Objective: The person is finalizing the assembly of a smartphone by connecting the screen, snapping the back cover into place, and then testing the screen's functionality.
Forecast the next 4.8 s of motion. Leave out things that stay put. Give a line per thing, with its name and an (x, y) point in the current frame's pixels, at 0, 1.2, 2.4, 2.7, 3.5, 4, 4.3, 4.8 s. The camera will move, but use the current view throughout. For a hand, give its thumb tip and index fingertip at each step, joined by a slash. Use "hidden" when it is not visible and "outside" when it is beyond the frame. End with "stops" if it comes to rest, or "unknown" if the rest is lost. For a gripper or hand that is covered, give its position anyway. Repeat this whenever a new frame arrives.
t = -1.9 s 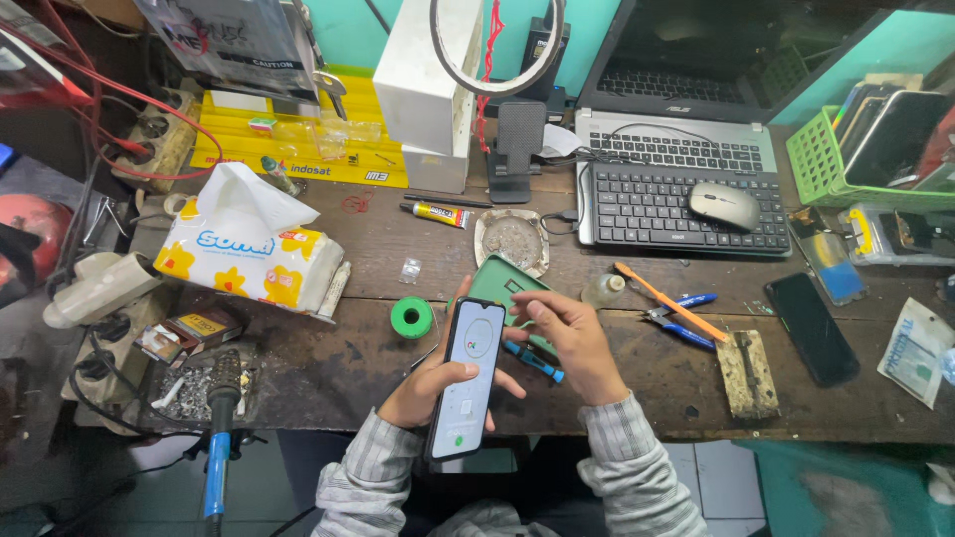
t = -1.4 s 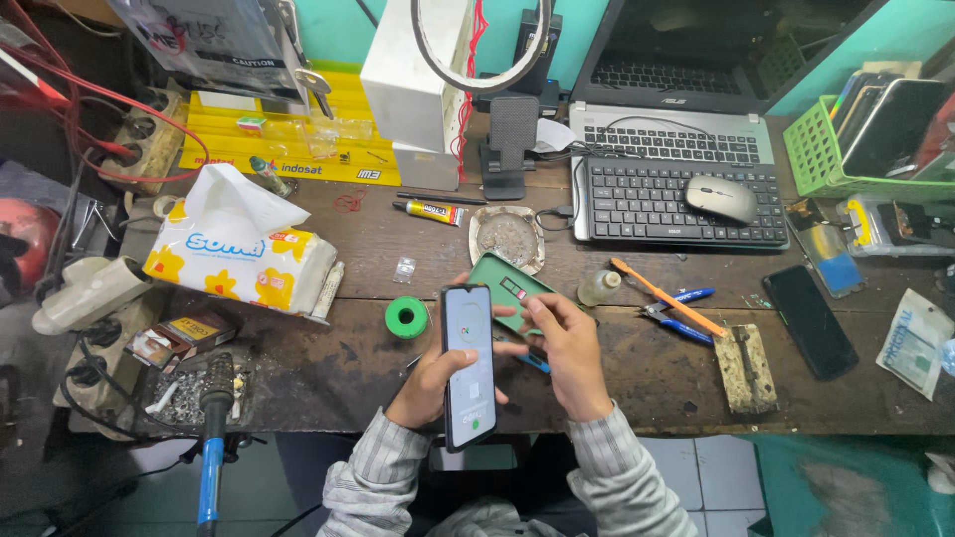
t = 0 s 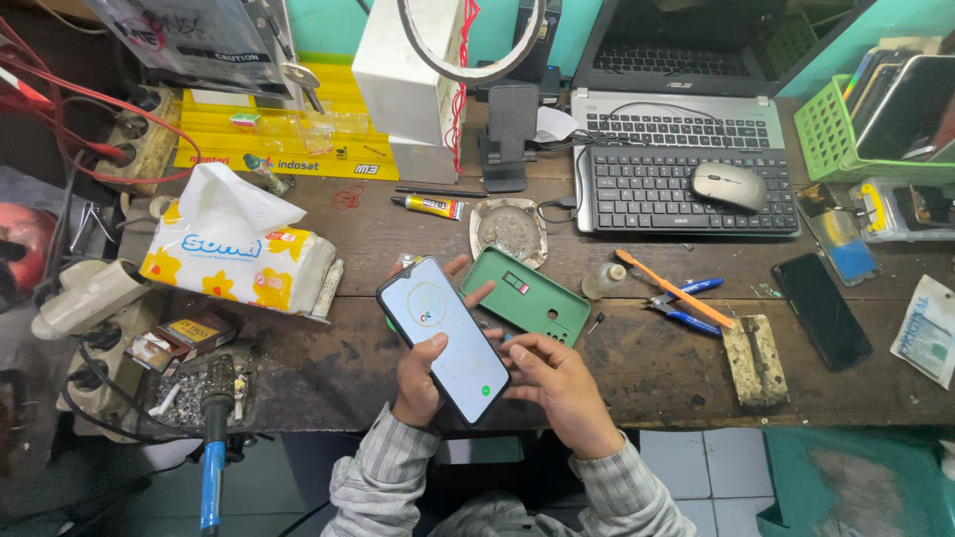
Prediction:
black smartphone with printed screen film: (445, 340) (451, 326) (498, 382) (498, 375) (491, 360) (470, 339) (489, 338) (483, 337)
left hand: (450, 344)/(406, 270) (421, 347)/(368, 303) (473, 342)/(478, 340) (467, 337)/(471, 338) (467, 332)/(466, 330) (406, 321)/(413, 320) (465, 322)/(459, 310) (467, 332)/(468, 324)
right hand: (514, 357)/(503, 357) (525, 339)/(516, 328) (487, 342)/(484, 336) (481, 340)/(478, 328) (511, 333)/(505, 315) (499, 347)/(496, 328) (513, 334)/(501, 326) (485, 336)/(486, 326)

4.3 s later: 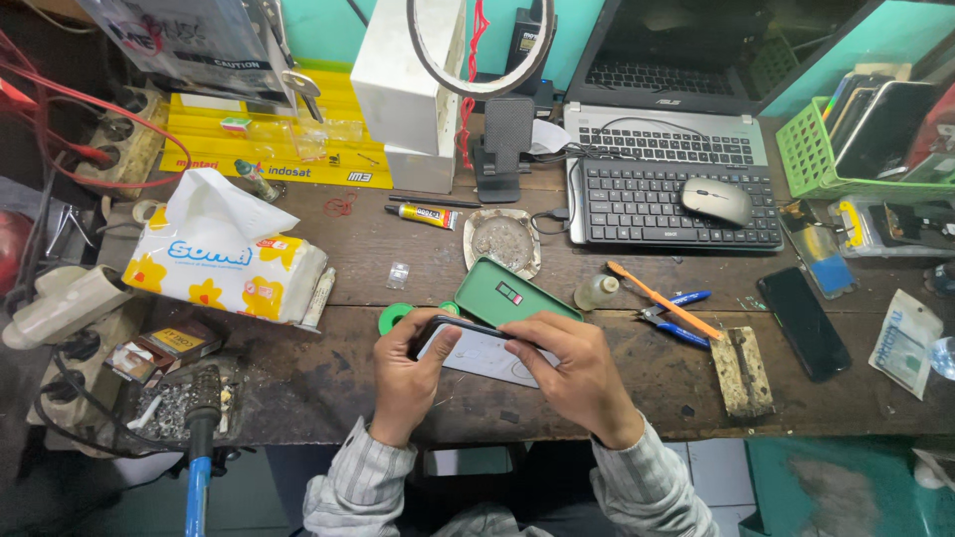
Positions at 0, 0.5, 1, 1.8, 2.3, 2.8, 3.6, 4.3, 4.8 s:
black smartphone with printed screen film: (485, 352) (479, 351) (476, 352) (461, 355) (490, 356) (464, 375) (446, 394) (440, 401) (469, 419)
small SIM card tray: (509, 292) (509, 292) (509, 292) (509, 292) (509, 292) (509, 292) (509, 292) (501, 298) (496, 335)
left hand: (460, 336)/(455, 324) (463, 346)/(464, 338) (445, 348)/(444, 341) (395, 357)/(394, 351) (411, 358)/(459, 345) (404, 342)/(494, 341) (412, 382)/(467, 358) (408, 388)/(464, 359) (468, 406)/(475, 342)
right hand: (509, 348)/(498, 341) (482, 351)/(483, 341) (502, 348)/(503, 343) (545, 351)/(543, 341) (544, 306)/(530, 312) (531, 299)/(506, 298) (549, 340)/(545, 336) (516, 311)/(518, 308) (512, 348)/(493, 309)

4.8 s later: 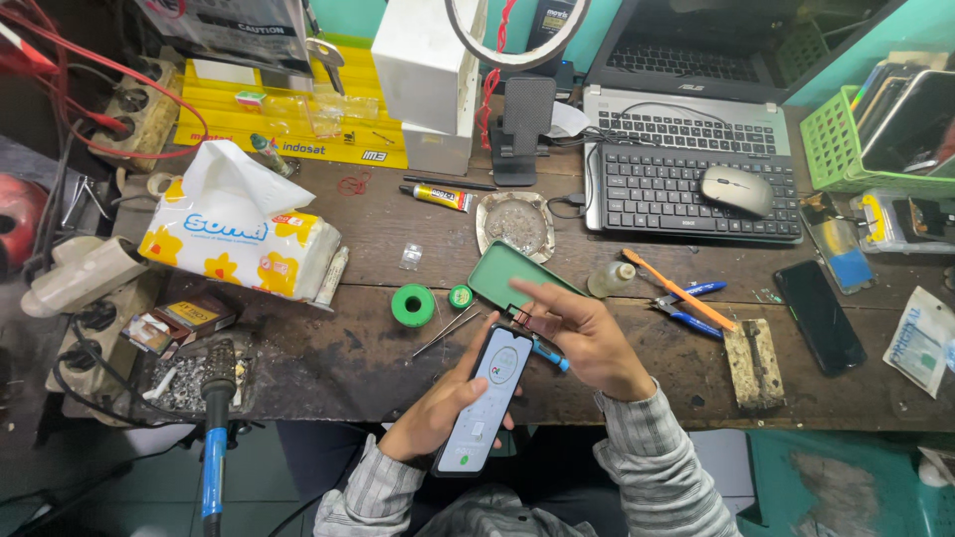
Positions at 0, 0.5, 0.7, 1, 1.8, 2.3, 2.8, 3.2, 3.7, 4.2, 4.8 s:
black smartphone with printed screen film: (486, 400) (486, 384) (490, 390) (492, 391) (482, 444) (489, 438) (492, 410) (487, 411) (489, 413) (483, 387) (466, 336)
small SIM card tray: (521, 316) (495, 389) (490, 400) (492, 406) (500, 376) (515, 370) (522, 354) hidden hidden hidden hidden
left hand: (487, 387)/(493, 324) (483, 360)/(475, 306) (477, 362)/(476, 311) (475, 377)/(482, 313) (517, 446)/(537, 393) (527, 430)/(546, 394) (483, 393)/(538, 384) (475, 402)/(532, 381) (475, 398)/(529, 379) (453, 387)/(514, 349) (435, 357)/(491, 318)
right hand: (531, 331)/(513, 292) (514, 398)/(495, 364) (501, 407)/(492, 365) (490, 423)/(484, 375) (511, 387)/(505, 372) (519, 385)/(509, 365) (525, 360)/(512, 343) (531, 378)/(516, 335) (529, 372)/(521, 367) (546, 355)/(530, 310) (498, 478)/(488, 429)

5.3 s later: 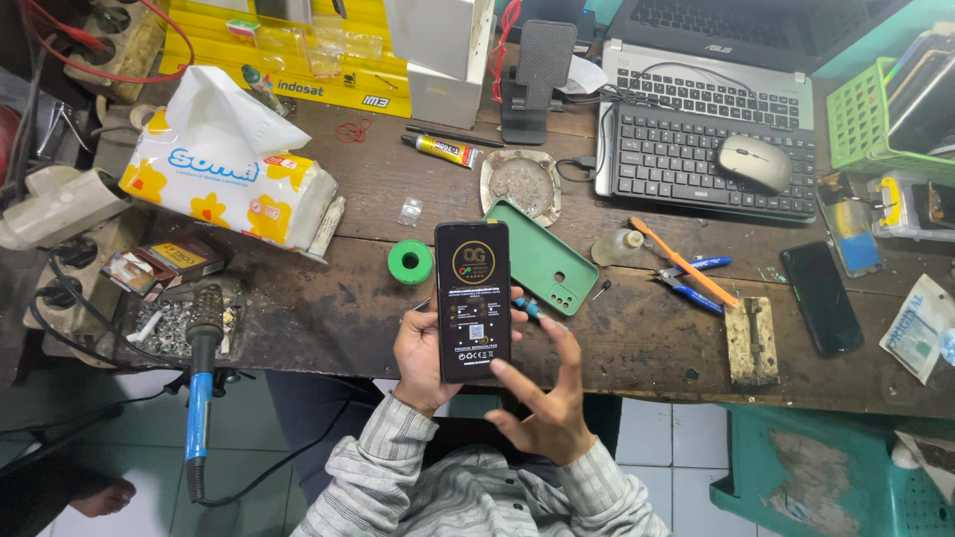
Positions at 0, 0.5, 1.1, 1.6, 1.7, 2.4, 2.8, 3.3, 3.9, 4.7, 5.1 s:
black smartphone with printed screen film: (473, 301) (475, 304) (472, 305) (483, 323) (486, 323) (485, 320) (483, 320) (486, 321) (485, 321) (496, 323) (497, 324)
left hand: (441, 321)/(497, 286) (442, 323)/(489, 281) (434, 313)/(497, 289) (439, 327)/(473, 289) (445, 338)/(465, 294) (484, 343)/(465, 279) (477, 350)/(460, 284) (480, 356)/(464, 282) (472, 354)/(464, 282) (481, 360)/(465, 280) (480, 361)/(468, 279)
right hand: (495, 423)/(499, 372) (489, 434)/(505, 365) (497, 442)/(499, 388) (470, 405)/(485, 327) (456, 400)/(470, 317) (474, 421)/(493, 332) (487, 419)/(513, 336) (499, 419)/(518, 344) (501, 421)/(514, 348) (502, 377)/(530, 289) (499, 372)/(530, 291)

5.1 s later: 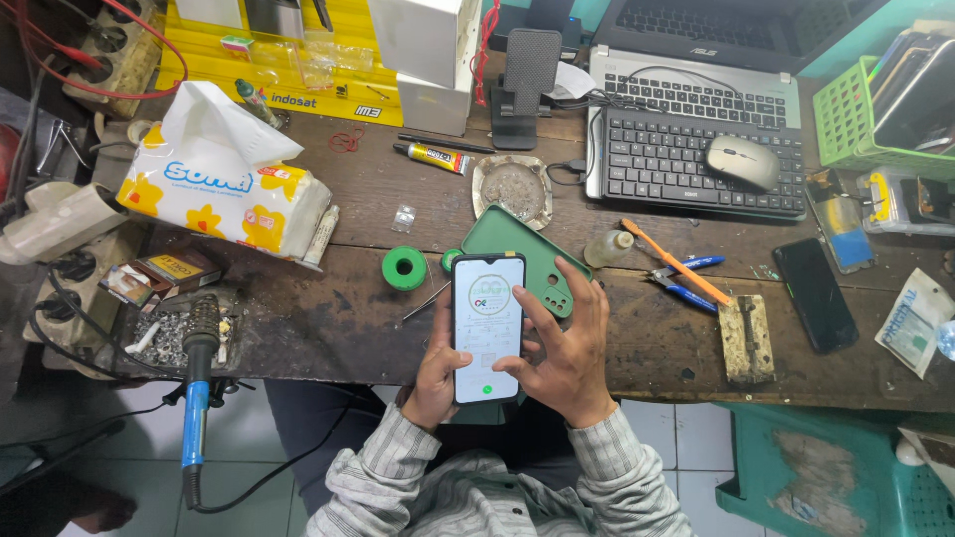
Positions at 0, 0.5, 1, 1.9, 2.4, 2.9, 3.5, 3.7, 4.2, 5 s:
black smartphone with printed screen film: (488, 330) (487, 329) (487, 329) (486, 331) (486, 331) (487, 330) (463, 311) (447, 301) stops
left hand: (472, 368)/(458, 286) (470, 371)/(458, 288) (469, 367)/(459, 288) (466, 369)/(460, 288) (468, 368)/(460, 288) (469, 370)/(462, 287) (449, 343)/(439, 273) (431, 331)/(418, 265) (431, 332)/(420, 271) (425, 331)/(414, 274)
right hand: (489, 377)/(519, 296) (491, 376)/(518, 296) (490, 381)/(517, 298) (488, 385)/(517, 301) (488, 387)/(518, 301) (488, 386)/(522, 300) (510, 429)/(531, 354) (487, 462)/(489, 392) (496, 451)/(501, 378) (482, 434)/(498, 352)

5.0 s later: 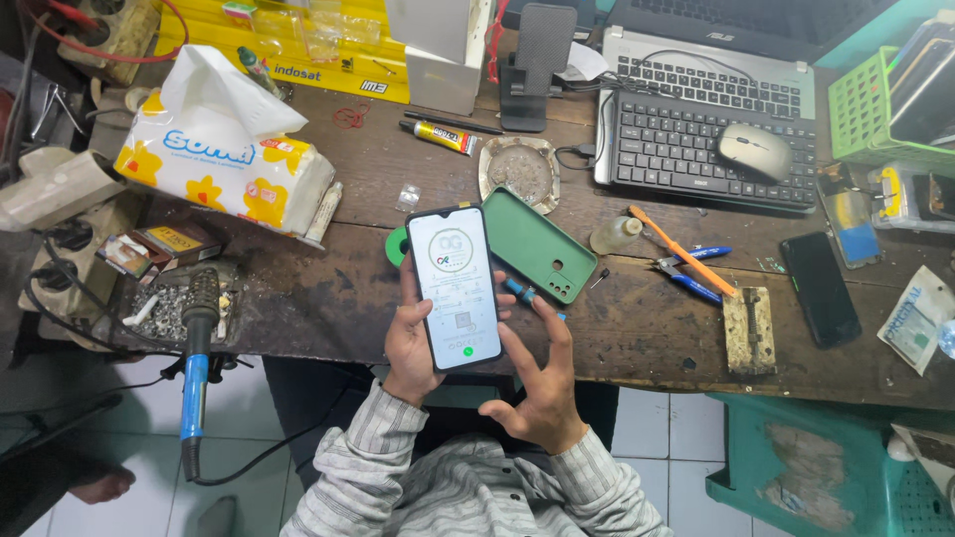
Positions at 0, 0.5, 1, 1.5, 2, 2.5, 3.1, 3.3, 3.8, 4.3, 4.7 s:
black smartphone with printed screen film: (454, 289) (452, 291) (457, 293) (455, 292) (456, 294) (463, 294) (464, 298) (462, 297) (455, 293) (413, 301) (407, 309)
left hand: (430, 313)/(421, 254) (427, 313)/(422, 257) (433, 316)/(428, 256) (431, 312)/(426, 258) (434, 314)/(431, 260) (435, 315)/(434, 261) (436, 317)/(435, 264) (435, 317)/(434, 264) (429, 316)/(424, 262) (377, 313)/(381, 271) (375, 320)/(410, 284)
right hand: (486, 417)/(503, 336) (507, 451)/(494, 382) (480, 421)/(499, 335) (495, 432)/(506, 349) (471, 411)/(495, 337) (470, 468)/(467, 390) (488, 428)/(512, 344) (474, 440)/(473, 369) (486, 423)/(505, 345) (594, 302)/(599, 309) (627, 281)/(619, 292)

